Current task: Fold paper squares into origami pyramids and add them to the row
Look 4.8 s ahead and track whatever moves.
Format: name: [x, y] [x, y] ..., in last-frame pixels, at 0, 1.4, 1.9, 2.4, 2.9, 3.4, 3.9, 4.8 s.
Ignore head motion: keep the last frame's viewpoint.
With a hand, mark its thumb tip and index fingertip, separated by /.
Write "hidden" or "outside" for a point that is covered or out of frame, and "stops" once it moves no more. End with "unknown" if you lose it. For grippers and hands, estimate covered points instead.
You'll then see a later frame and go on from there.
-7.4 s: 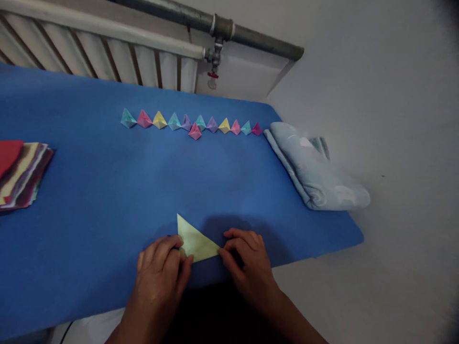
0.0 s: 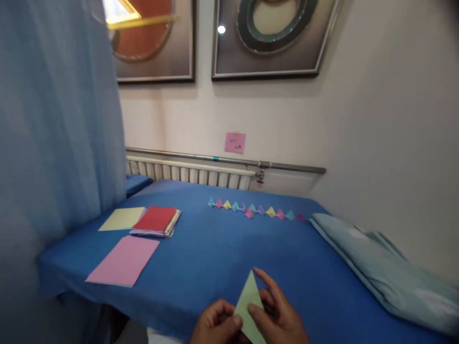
light green origami paper: hidden [254, 341] [256, 320] [251, 306] [253, 303] [251, 305] [254, 308] [246, 319]

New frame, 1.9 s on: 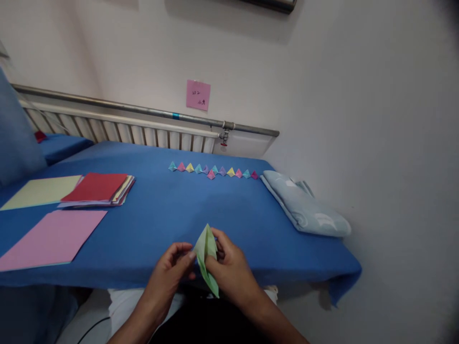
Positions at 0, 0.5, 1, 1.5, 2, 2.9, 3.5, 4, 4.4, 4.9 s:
light green origami paper: [207, 258] [203, 249] [206, 246] [203, 248] [205, 250] [197, 260] [203, 265] [204, 268] [197, 259] [196, 247]
left hand: [196, 249]/[193, 248] [203, 247]/[196, 243] [197, 247]/[201, 243] [198, 242]/[199, 238] [196, 247]/[196, 232] [199, 249]/[195, 256] [197, 251]/[193, 268] [200, 254]/[194, 270] [196, 247]/[194, 258] [194, 235]/[193, 243]
right hand: [205, 256]/[200, 231] [206, 246]/[197, 235] [209, 241]/[203, 238] [208, 240]/[200, 236] [211, 241]/[204, 239] [198, 249]/[199, 256] [203, 242]/[205, 251] [204, 240]/[206, 253] [202, 247]/[206, 258] [199, 256]/[200, 243]

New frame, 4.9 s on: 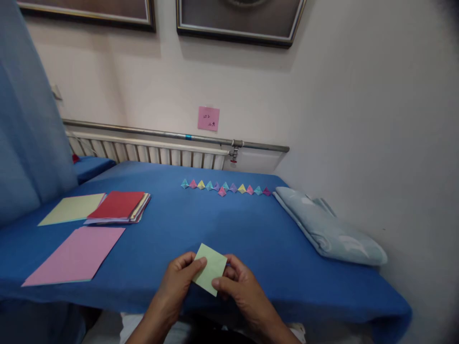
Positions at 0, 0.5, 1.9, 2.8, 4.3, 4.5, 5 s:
light green origami paper: [209, 269] [208, 258] [218, 241] stops
left hand: [208, 256]/[206, 265] [207, 245]/[198, 256] [213, 249]/[217, 247] [210, 240]/[212, 241] [206, 241]/[207, 244] stops
right hand: [212, 279]/[213, 265] [216, 267]/[213, 249] [228, 250]/[220, 246] [227, 238]/[223, 237] [226, 237]/[224, 239] stops

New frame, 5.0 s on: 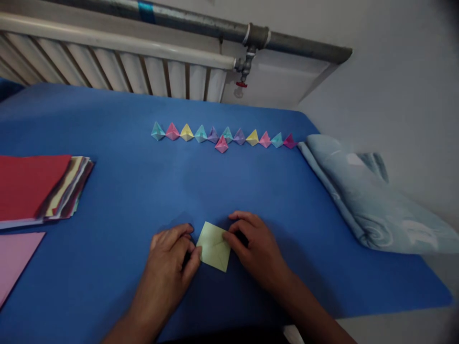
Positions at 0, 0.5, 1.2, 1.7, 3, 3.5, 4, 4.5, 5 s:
left hand: [198, 246]/[195, 251] [199, 246]/[195, 251] [185, 253]/[213, 243] [203, 266]/[217, 250] [204, 250]/[212, 252] [196, 252]/[201, 253] [195, 246]/[197, 251] stops
right hand: [228, 231]/[229, 237] [227, 231]/[229, 236] [226, 232]/[233, 231] [238, 242]/[235, 238] [220, 250]/[214, 248] [215, 243]/[213, 247] [213, 240]/[213, 244] stops

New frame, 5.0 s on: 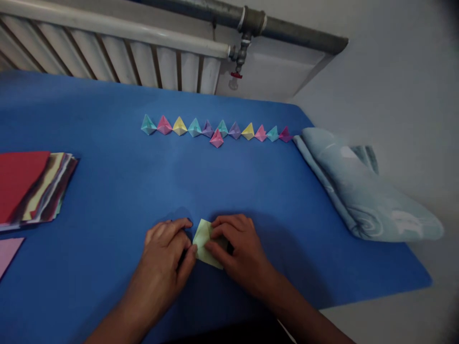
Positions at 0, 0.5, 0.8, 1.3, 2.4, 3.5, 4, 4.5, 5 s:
light green origami paper: [205, 244] [205, 243] [204, 243] [204, 243] [210, 247] [208, 242] [213, 238] [213, 247] [210, 257]
left hand: [194, 243]/[191, 251] [193, 242]/[192, 252] [193, 243]/[190, 252] [193, 242]/[190, 252] [184, 266]/[209, 248] [196, 237]/[205, 229] [217, 253]/[215, 229] [196, 244]/[204, 245] [197, 265]/[207, 256]
right hand: [208, 240]/[211, 241] [208, 238]/[211, 241] [208, 237]/[211, 240] [209, 236]/[212, 239] [208, 227]/[215, 231] [251, 245]/[247, 247] [222, 263]/[220, 236] [232, 246]/[222, 247] [224, 261]/[215, 257]

